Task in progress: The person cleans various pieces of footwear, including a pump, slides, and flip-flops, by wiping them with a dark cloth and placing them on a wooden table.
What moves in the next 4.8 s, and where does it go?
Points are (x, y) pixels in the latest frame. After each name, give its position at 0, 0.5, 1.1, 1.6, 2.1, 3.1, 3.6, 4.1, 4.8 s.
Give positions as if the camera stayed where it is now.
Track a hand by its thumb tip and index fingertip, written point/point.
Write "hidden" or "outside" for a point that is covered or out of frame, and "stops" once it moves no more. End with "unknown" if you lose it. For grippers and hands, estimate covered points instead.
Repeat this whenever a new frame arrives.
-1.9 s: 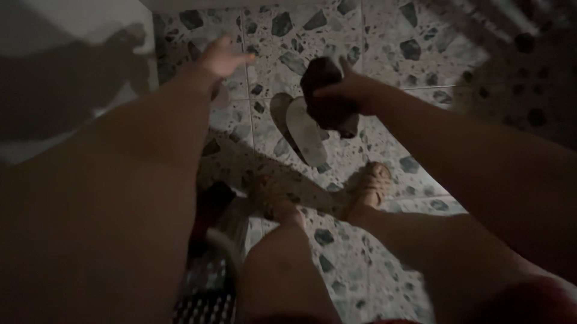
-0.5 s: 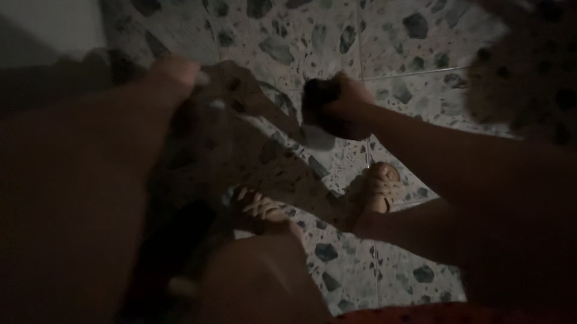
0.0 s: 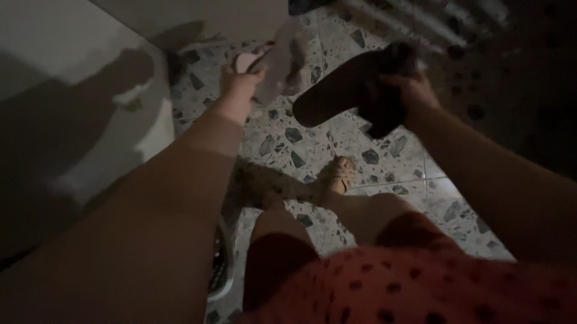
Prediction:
dark brown cloth: (388, 90) (514, 111) outside outside outside hidden hidden outside hidden
pair of pink flip-flops: (275, 63) (361, 88) (568, 158) outside outside outside outside outside outside
olive-brown flip-flop: (338, 90) (499, 95) outside outside outside hidden hidden hidden hidden
left hand: (264, 83)/(229, 75) (367, 77)/(356, 68) (557, 130)/(529, 120) outside outside outside outside outside outside
right hand: (386, 79)/(394, 69) (533, 84)/(497, 93) outside outside outside unknown

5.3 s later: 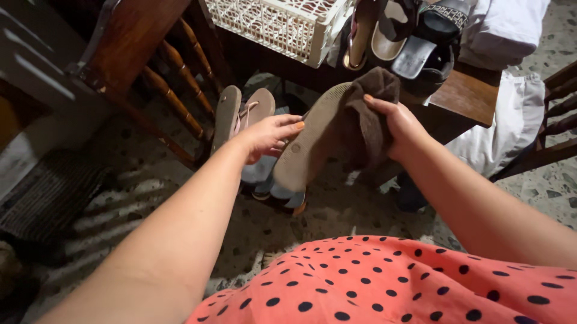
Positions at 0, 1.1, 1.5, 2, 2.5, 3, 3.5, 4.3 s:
dark brown cloth: (373, 115) (395, 90) (434, 136) (436, 168) (419, 135) (413, 142) (400, 130) (414, 145)
olive-brown flip-flop: (313, 140) (354, 109) (379, 116) (406, 136) (391, 134) (387, 119) (378, 112) (374, 101)
left hand: (298, 125)/(302, 126) (336, 113)/(330, 113) (353, 104)/(347, 105) (387, 107)/(389, 119) (424, 92)/(398, 82) (385, 61)/(410, 104) (373, 52)/(404, 93) (364, 41)/(396, 78)
right hand: (366, 97)/(354, 102) (392, 99)/(388, 68) (436, 136)/(436, 112) (435, 140)/(431, 130) (404, 135)/(416, 123) (406, 145)/(412, 120) (393, 136)/(392, 109) (415, 135)/(416, 116)

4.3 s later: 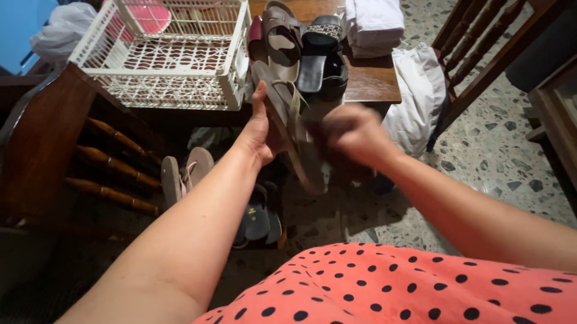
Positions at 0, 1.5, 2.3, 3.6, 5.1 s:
dark brown cloth: (335, 146) (308, 183) (279, 117) (276, 150) (303, 97)
olive-brown flip-flop: (288, 124) (251, 105) (270, 149) (188, 66) hidden
left hand: (254, 84)/(298, 99) (202, 65)/(253, 63) (225, 104)/(282, 107) (176, 76)/(176, 81) unknown
right hand: (332, 138)/(325, 123) (315, 191)/(298, 167) (282, 119)/(274, 100) (270, 135)/(265, 140) (296, 92)/(294, 98)

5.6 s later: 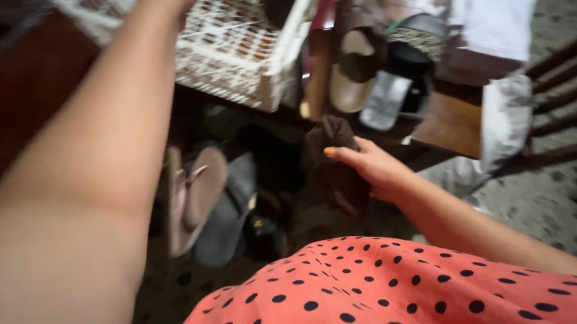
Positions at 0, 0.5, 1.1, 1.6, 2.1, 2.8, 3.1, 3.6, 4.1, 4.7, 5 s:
dark brown cloth: (334, 162) (280, 200) (280, 218) (245, 213) (240, 218) (226, 224) (324, 229) (459, 276) (452, 323) outside (471, 316)
pair of pink flip-flops: (195, 198) (180, 199) (172, 201) (184, 198) (182, 212) (248, 256) (312, 308) (393, 297) (409, 282) (439, 248) (453, 265)
left hand: (214, 17)/(201, 3) (177, 187)/(134, 175) (139, 202)/(152, 195) (160, 209)/(158, 198) (171, 246)/(153, 212) (220, 280)/(229, 236) outside/(292, 277) outside/(363, 271) (395, 321)/(382, 260) (399, 294)/(406, 237) (433, 316)/(422, 249)
right hand: (330, 152)/(324, 147) (270, 186)/(265, 182) (269, 203)/(265, 200) (233, 195)/(231, 197) (232, 202)/(230, 197) (252, 237)/(226, 220) (349, 252)/(314, 239) (466, 291)/(446, 260) (464, 312)/(449, 284) outside outside/(469, 308)

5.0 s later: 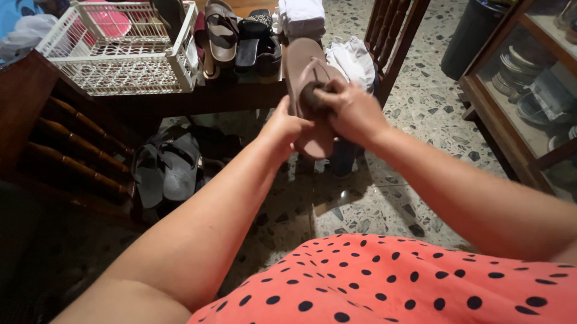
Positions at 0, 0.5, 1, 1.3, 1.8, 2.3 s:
dark brown cloth: (317, 101) (306, 133) (329, 103) (323, 105) (322, 115) (313, 136)
pair of pink flip-flops: (311, 93) (296, 89) (297, 111) (283, 120) (263, 123) (271, 91)
left hand: (313, 125)/(295, 96) (293, 120)/(282, 98) (292, 133)/(282, 110) (280, 143)/(271, 120) (256, 144)/(252, 127) (257, 129)/(252, 106)
right hand: (330, 110)/(313, 96) (323, 149)/(304, 128) (338, 110)/(320, 103) (340, 110)/(318, 105) (333, 116)/(315, 93) (307, 101)/(297, 109)

